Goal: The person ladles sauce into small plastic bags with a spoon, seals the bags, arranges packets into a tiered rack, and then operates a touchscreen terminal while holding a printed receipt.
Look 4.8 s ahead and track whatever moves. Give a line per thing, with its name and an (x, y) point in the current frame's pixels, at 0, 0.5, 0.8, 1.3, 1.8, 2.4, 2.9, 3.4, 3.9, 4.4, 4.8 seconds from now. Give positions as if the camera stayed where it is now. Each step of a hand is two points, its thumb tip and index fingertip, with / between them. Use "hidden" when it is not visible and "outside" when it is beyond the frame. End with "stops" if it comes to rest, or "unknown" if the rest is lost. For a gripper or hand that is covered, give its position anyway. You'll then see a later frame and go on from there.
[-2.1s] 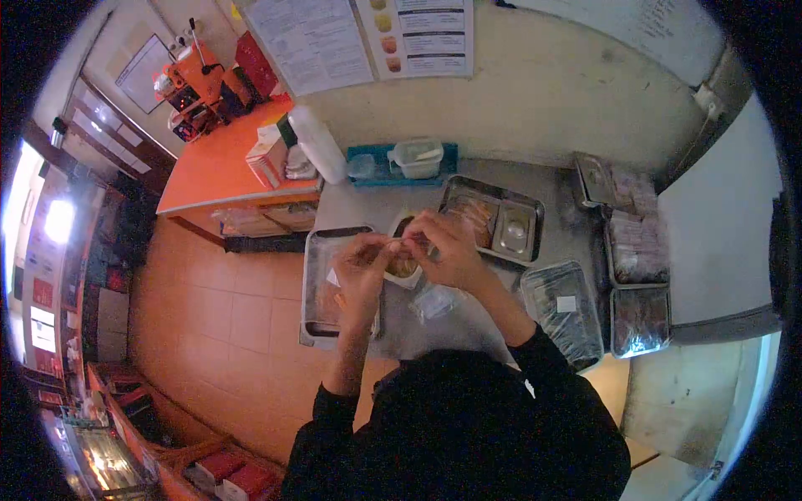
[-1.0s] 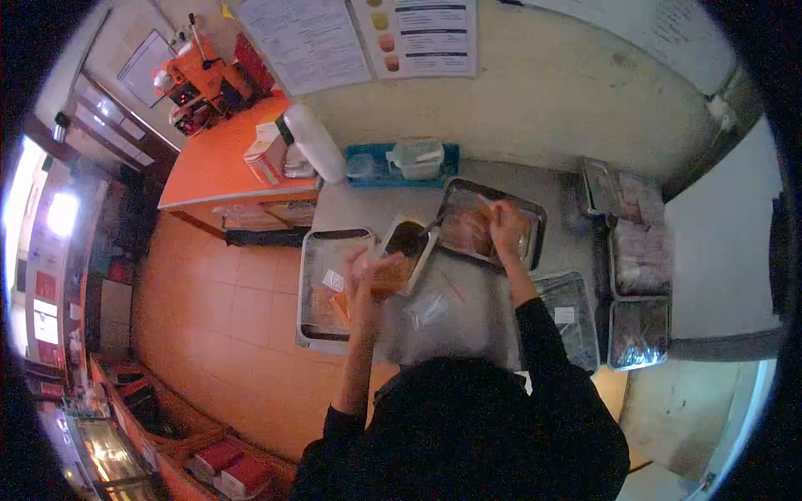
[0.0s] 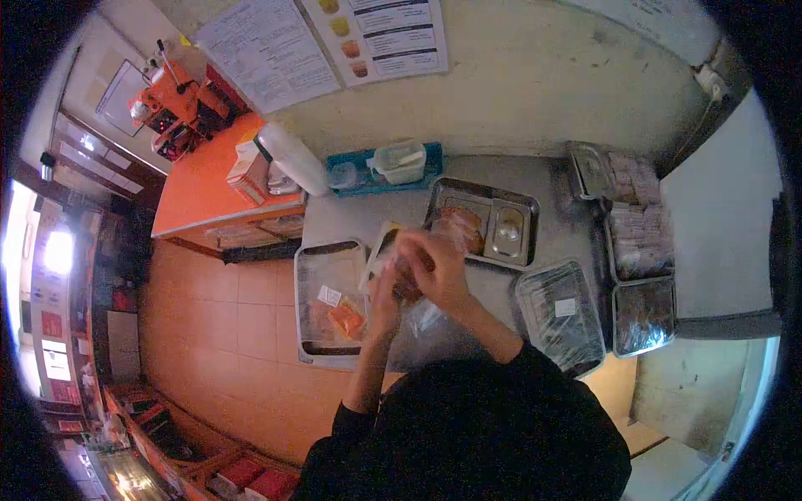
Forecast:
bunch of small clear sauce packets: (405, 283) (391, 264) (405, 266) (408, 278) (395, 273) (409, 278) (404, 275) (378, 289) (348, 333) (233, 424) (177, 431)
bunch of small clear sauce packets: (459, 229) (459, 229) (459, 229) (459, 229) (459, 229) (459, 229) (459, 229) (456, 230) (458, 227) (384, 233) (167, 360)
left hand: (393, 265)/(402, 258) (363, 256)/(379, 228) (383, 256)/(398, 239) (401, 263)/(415, 255) (371, 262)/(380, 235) (388, 258)/(404, 243) (383, 262)/(392, 252) (357, 289)/(354, 276) (323, 327)/(336, 313) (221, 427)/(225, 409) (170, 432)/(173, 421)
right hand: (412, 248)/(408, 238) (479, 217)/(481, 215) (435, 240)/(431, 239) (412, 251)/(410, 243) (458, 221)/(465, 211) (411, 247)/(405, 246) (429, 238)/(429, 224) (448, 248)/(444, 223) (457, 230)/(455, 218) (375, 213)/(386, 205) (158, 354)/(160, 351)

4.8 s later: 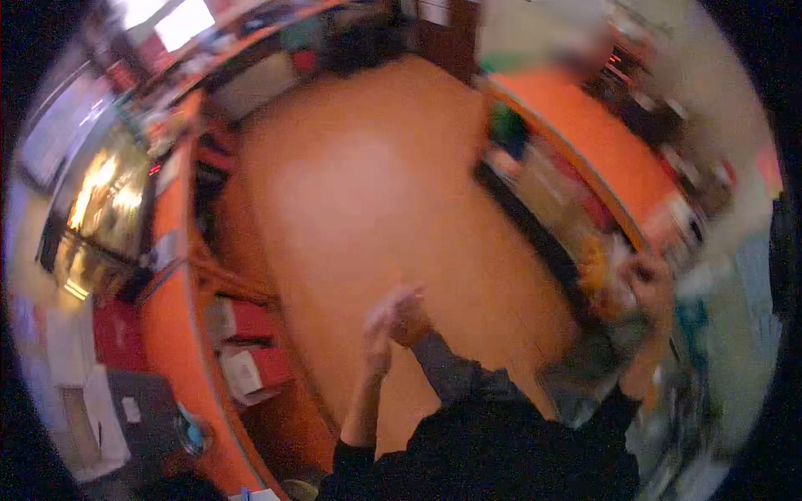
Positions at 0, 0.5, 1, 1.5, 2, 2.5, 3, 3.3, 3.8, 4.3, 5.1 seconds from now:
bunch of small clear sauce packets: (405, 321) (187, 171) (182, 95) (177, 89) (170, 86) (162, 91) (154, 92) (140, 104) (131, 124) (131, 124) (134, 109)
bunch of small clear sauce packets: (600, 276) (240, 98) (224, 84) (198, 80) (175, 98) (173, 109) stops
left hand: (389, 308)/(409, 295) (186, 180)/(196, 174) (183, 101)/(187, 99) (177, 95)/(179, 96) (171, 91)/(172, 92) (163, 95)/(162, 98) (155, 96)/(152, 98) (151, 99)/(145, 105) (166, 102)/(164, 107) (170, 106)/(168, 109) (164, 102)/(161, 104)
right hand: (622, 266)/(625, 268) (259, 97)/(262, 95) (232, 83)/(233, 83) (200, 79)/(200, 79) (176, 100)/(171, 101) (174, 108)/(169, 112) (156, 96)/(155, 98) (139, 107)/(139, 107) (127, 125)/(126, 127) (128, 126)/(125, 126) (170, 104)/(169, 106)

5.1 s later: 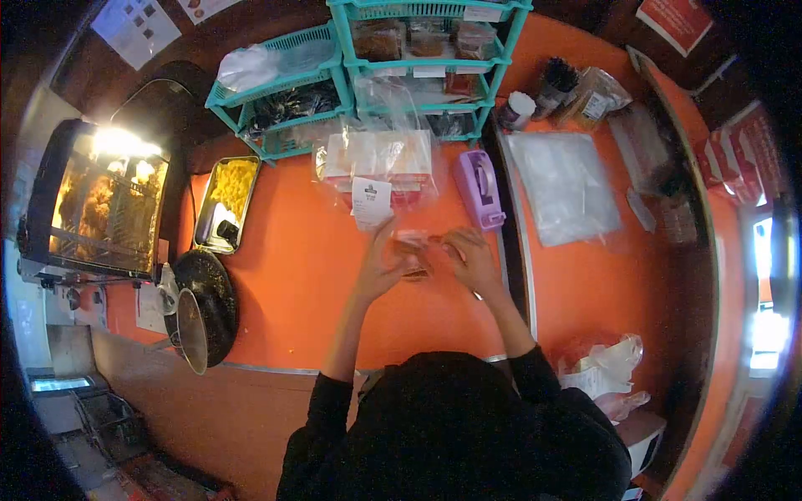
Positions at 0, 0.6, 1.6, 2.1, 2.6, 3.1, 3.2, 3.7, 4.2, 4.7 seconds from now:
bunch of small clear sauce packets: (412, 257) (354, 263) (383, 267) (351, 261) (388, 268) (342, 258) (344, 260) (344, 260) (376, 254) (435, 170)
left hand: (411, 248)/(410, 227) (336, 249)/(353, 237) (367, 259)/(386, 253) (331, 254)/(344, 237) (357, 257)/(382, 246) (318, 249)/(333, 230) (321, 252)/(336, 231) (325, 253)/(342, 242) (346, 240)/(372, 234) (426, 152)/(430, 123)
right hand: (451, 249)/(450, 239) (416, 257)/(417, 245) (386, 249)/(387, 238) (431, 264)/(436, 257) (392, 244)/(387, 240) (418, 264)/(414, 253) (412, 268)/(409, 255) (408, 242)/(405, 239) (380, 224)/(377, 218) (442, 160)/(439, 148)

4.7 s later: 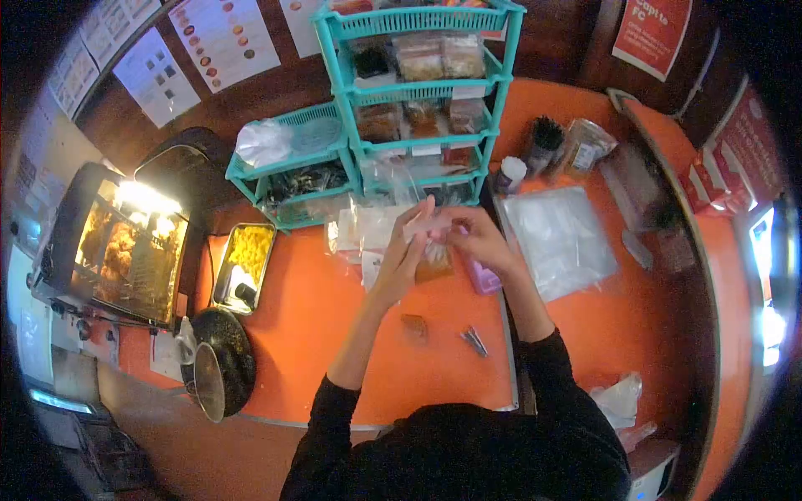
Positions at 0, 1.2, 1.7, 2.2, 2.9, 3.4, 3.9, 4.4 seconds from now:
bunch of small clear sauce packets: (431, 248) (440, 132) (437, 129) (422, 126) (427, 120) stops
left hand: (423, 233)/(425, 206) (417, 104)/(420, 106) (412, 102)/(410, 103) (439, 142)/(430, 128) (368, 318)/(375, 306) (402, 334)/(403, 329) (405, 333)/(407, 329) (410, 332)/(415, 330)
right hand: (437, 239)/(434, 227) (440, 114)/(437, 111) (447, 108)/(441, 100) (428, 113)/(428, 116) (427, 300)/(426, 280) (421, 344)/(425, 325) (417, 341)/(424, 322) (429, 330)/(426, 322)

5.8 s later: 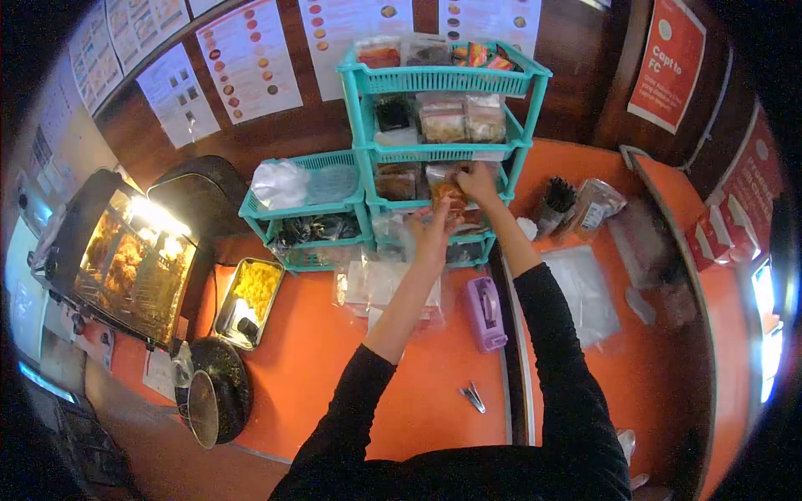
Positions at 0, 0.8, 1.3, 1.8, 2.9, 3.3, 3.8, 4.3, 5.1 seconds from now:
left hand: (445, 200)/(427, 205) (462, 196)/(449, 189) (453, 208)/(437, 186) (457, 272)/(449, 248) unknown
right hand: (451, 177)/(452, 166) (451, 169)/(457, 155) (451, 173)/(458, 163) (484, 241)/(483, 231) unknown

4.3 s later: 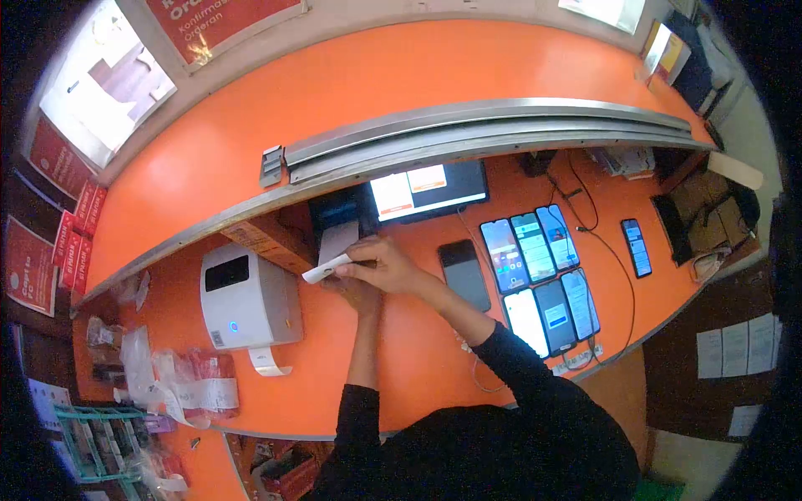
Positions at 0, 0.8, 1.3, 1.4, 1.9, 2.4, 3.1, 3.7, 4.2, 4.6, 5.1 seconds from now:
white printed receipt: (327, 268) (480, 357) (422, 337) (411, 328) (404, 288) (403, 285) stops
left hand: (377, 256)/(320, 256) (478, 371)/(474, 353) (424, 350)/(405, 319) (414, 338)/(393, 307) (404, 297)/(372, 267) stops
right hand: (341, 273)/(345, 268) (489, 327)/(486, 315) (553, 337)/(563, 322) (553, 333)/(562, 318) (459, 190)/(473, 162) (450, 171)/(462, 149) (458, 166)/(473, 145) (448, 213)/(447, 190) (451, 180)/(460, 160) (420, 198)/(424, 172) (397, 201)/(410, 175)

